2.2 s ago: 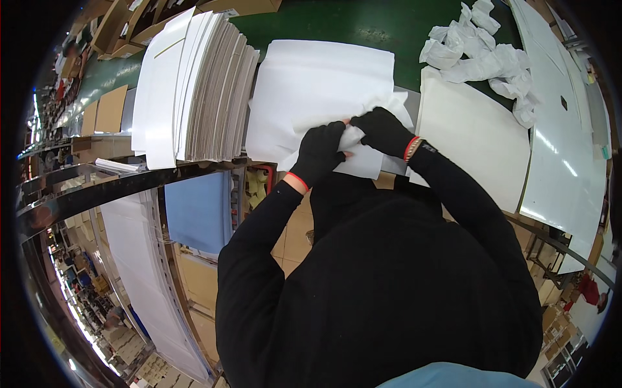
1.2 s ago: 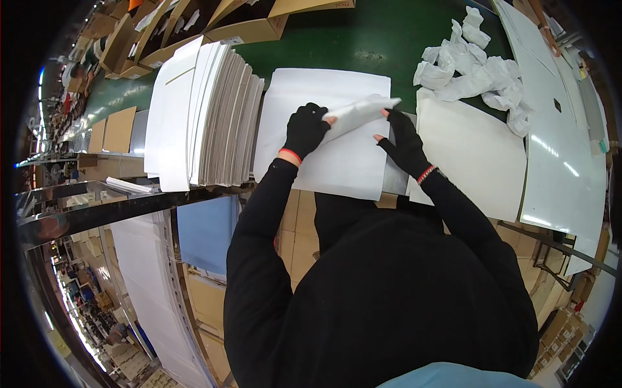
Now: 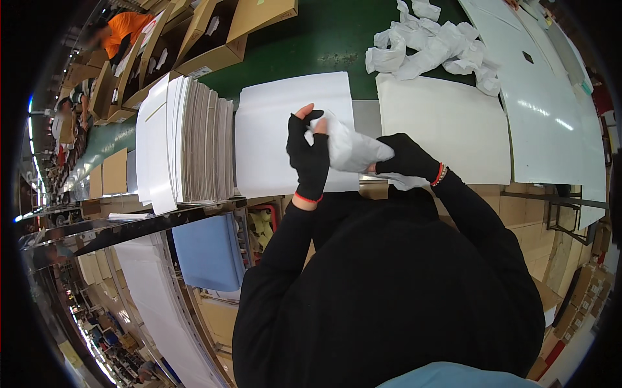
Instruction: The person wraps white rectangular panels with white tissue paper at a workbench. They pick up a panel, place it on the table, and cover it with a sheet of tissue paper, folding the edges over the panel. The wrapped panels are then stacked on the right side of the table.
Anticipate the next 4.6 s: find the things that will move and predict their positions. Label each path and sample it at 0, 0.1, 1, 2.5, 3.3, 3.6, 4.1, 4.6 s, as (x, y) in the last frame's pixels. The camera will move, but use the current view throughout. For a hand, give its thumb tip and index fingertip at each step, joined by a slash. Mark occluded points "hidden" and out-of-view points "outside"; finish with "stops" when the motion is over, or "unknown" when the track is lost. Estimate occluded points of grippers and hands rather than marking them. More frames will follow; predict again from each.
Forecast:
white tissue-wrapped paper bundle: (354, 148) (364, 143) (359, 143) (356, 162) (401, 46) (416, 41) stops
cream stuffing paper sheet: (444, 126) (444, 126) (444, 126) (444, 126) (444, 126) (444, 126) (422, 127) (355, 152)
left hand: (324, 122)/(312, 107) (356, 142)/(337, 115) (347, 145)/(341, 128) (350, 117)/(356, 139) (344, 110)/(350, 98) (335, 135)/(345, 141) (388, 152)/(377, 129) (272, 137)/(271, 124)
right hand: (374, 171)/(370, 154) (372, 166)/(370, 150) (392, 135)/(386, 114) (387, 116)/(370, 130) (402, 82)/(409, 58) (440, 129)/(441, 128) (439, 148)/(444, 145) (435, 160)/(442, 147)

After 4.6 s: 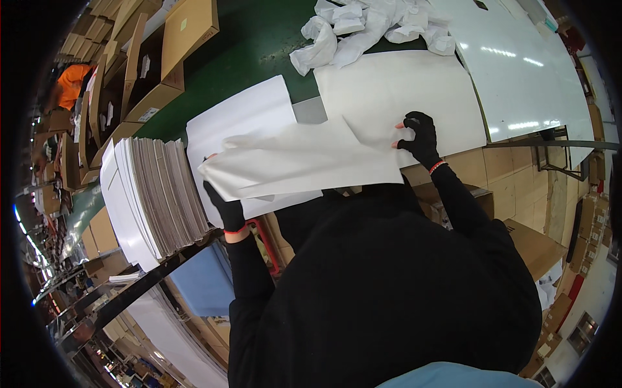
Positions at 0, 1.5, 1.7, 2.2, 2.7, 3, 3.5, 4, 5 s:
cream stuffing paper sheet: (306, 160) (264, 123) (244, 140) (237, 159) (228, 174) (237, 169) (262, 144) (262, 153) (283, 176)
white tissue wrapping sheet: (245, 126) (245, 126) (245, 126) (245, 126) (245, 126) (261, 155) (279, 158) (285, 164) (287, 173)
left hand: (220, 172)/(216, 158) (275, 132)/(266, 110) (216, 155)/(218, 136) (245, 177)/(224, 156) (247, 175)/(237, 153) (250, 172)/(229, 146) (261, 151)/(257, 135) (294, 182)/(275, 152) (289, 186)/(274, 168)
right hand: (397, 142)/(401, 126) (336, 145)/(334, 91) (329, 162)/(319, 129) (278, 150)/(264, 132) (297, 187)/(293, 175) (302, 173)/(300, 167) (327, 148)/(331, 144) (312, 152)/(308, 155) (304, 174)/(292, 154)

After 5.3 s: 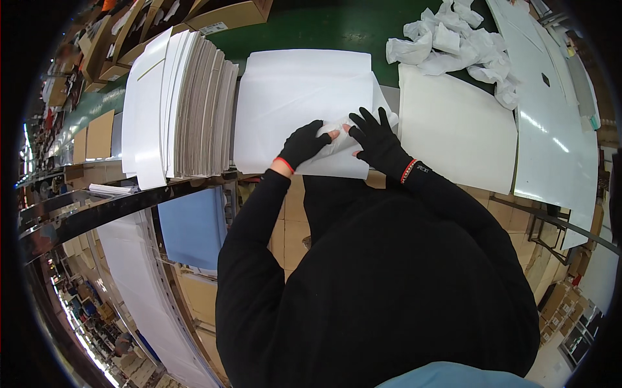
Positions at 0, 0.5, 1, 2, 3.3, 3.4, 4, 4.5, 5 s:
white tissue wrapping sheet: (340, 134) (345, 110) (377, 116) (419, 146) (440, 138) (441, 140) (451, 130) (458, 149) (451, 116)
left hand: (334, 135)/(324, 124) (334, 120)/(329, 108) (349, 114)/(343, 113) (398, 142)/(387, 120) (393, 141)/(383, 125) (392, 142)/(383, 126) (380, 103)/(386, 99) (410, 110)/(414, 104) (381, 96)/(379, 96)
right hand: (356, 151)/(346, 125) (358, 130)/(358, 101) (358, 127)/(354, 127) (388, 166)/(384, 143) (398, 149)/(404, 125) (396, 150)/(403, 127) (415, 133)/(416, 116) (447, 111)/(398, 93) (384, 156)/(403, 100)

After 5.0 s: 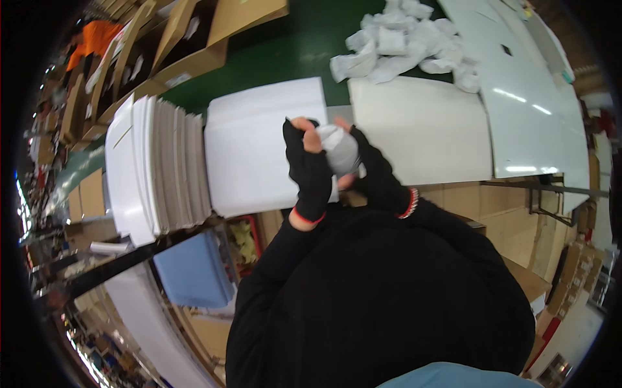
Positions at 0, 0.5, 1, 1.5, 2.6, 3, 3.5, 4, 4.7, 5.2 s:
white tissue wrapping sheet: (338, 149) (433, 21) hidden hidden hidden hidden hidden hidden hidden hidden
cream stuffing paper sheet: (422, 131) (422, 131) (424, 132) (421, 146) (266, 134) (257, 158) (270, 159) (280, 164) (279, 165) (278, 172)
white tissue wrapping sheet: (265, 145) (265, 145) (265, 145) (265, 145) (265, 145) (265, 145) (265, 145) (287, 166) (294, 180) (300, 177)
left hand: (309, 130)/(314, 126) (345, 143)/(349, 136) (329, 151)/(334, 152) (376, 170)/(361, 130) (255, 146)/(233, 131) (291, 189)/(283, 161) (256, 146)/(249, 132) (289, 169)/(283, 144) (292, 166)/(296, 155) (300, 178)/(297, 170)
right hand: (331, 183)/(344, 121) (450, 37)/(440, 36) (421, 153)/(423, 135) (408, 144)/(410, 145) (314, 145)/(305, 145) (328, 191)/(327, 182) (336, 168)/(337, 158) (329, 166)/(327, 160) (344, 173)/(346, 183) (324, 167)/(328, 166)

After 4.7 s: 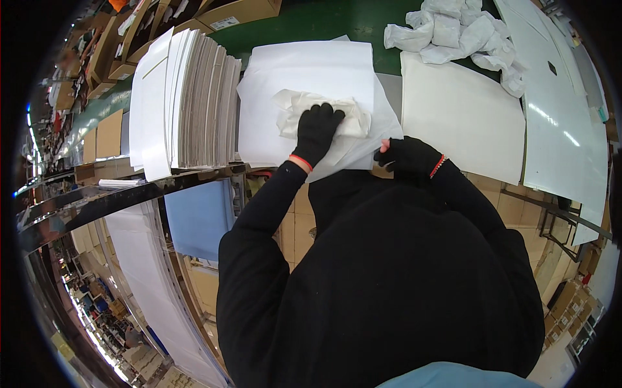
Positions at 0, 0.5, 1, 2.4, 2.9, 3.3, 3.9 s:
white tissue wrapping sheet: (340, 131) (346, 130) (339, 128) (361, 96) (368, 110) (402, 120) (407, 133)
left hand: (331, 123)/(338, 113) (338, 136)/(336, 129) (345, 149)/(339, 116) (349, 111)/(343, 105) (364, 93)/(348, 70) (403, 135)/(386, 113) (359, 102)/(370, 114)
right hand: (385, 140)/(384, 151) (368, 128)/(370, 129) (357, 139)/(346, 114) (356, 123)/(356, 108) (382, 148)/(375, 127) (395, 148)/(392, 131) (428, 171)/(410, 141)

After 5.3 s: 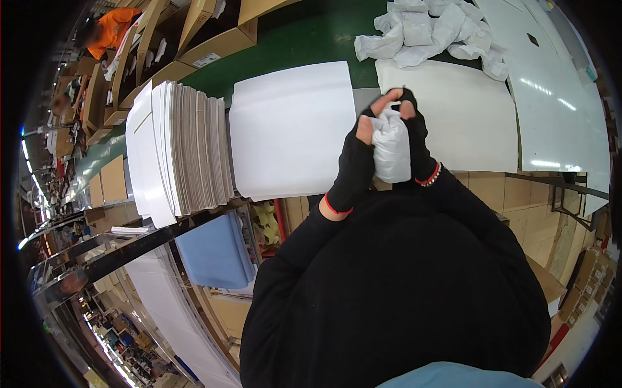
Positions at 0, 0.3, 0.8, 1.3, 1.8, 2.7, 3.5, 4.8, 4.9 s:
white tissue wrapping sheet: (391, 145) (380, 128) (453, 19) hidden hidden hidden hidden hidden hidden
cream stuffing paper sheet: (453, 114) (453, 114) (453, 114) (450, 118) (421, 121) (325, 102) (355, 92) (301, 134) (296, 132)
left hand: (365, 114)/(394, 100) (365, 103)/(364, 103) (377, 121)/(382, 124) (364, 129)/(369, 136) (362, 113)/(354, 107) (262, 127)/(265, 121) (320, 124)/(286, 90) (307, 134)/(285, 110) (299, 129)/(279, 108)
right hand: (402, 102)/(384, 107) (400, 120)/(374, 102) (455, 43)/(463, 24) (449, 152)/(453, 129) (433, 138)/(435, 117) (488, 123)/(490, 122) (401, 92)/(386, 86) (356, 155)/(356, 145) (354, 165)/(354, 156)

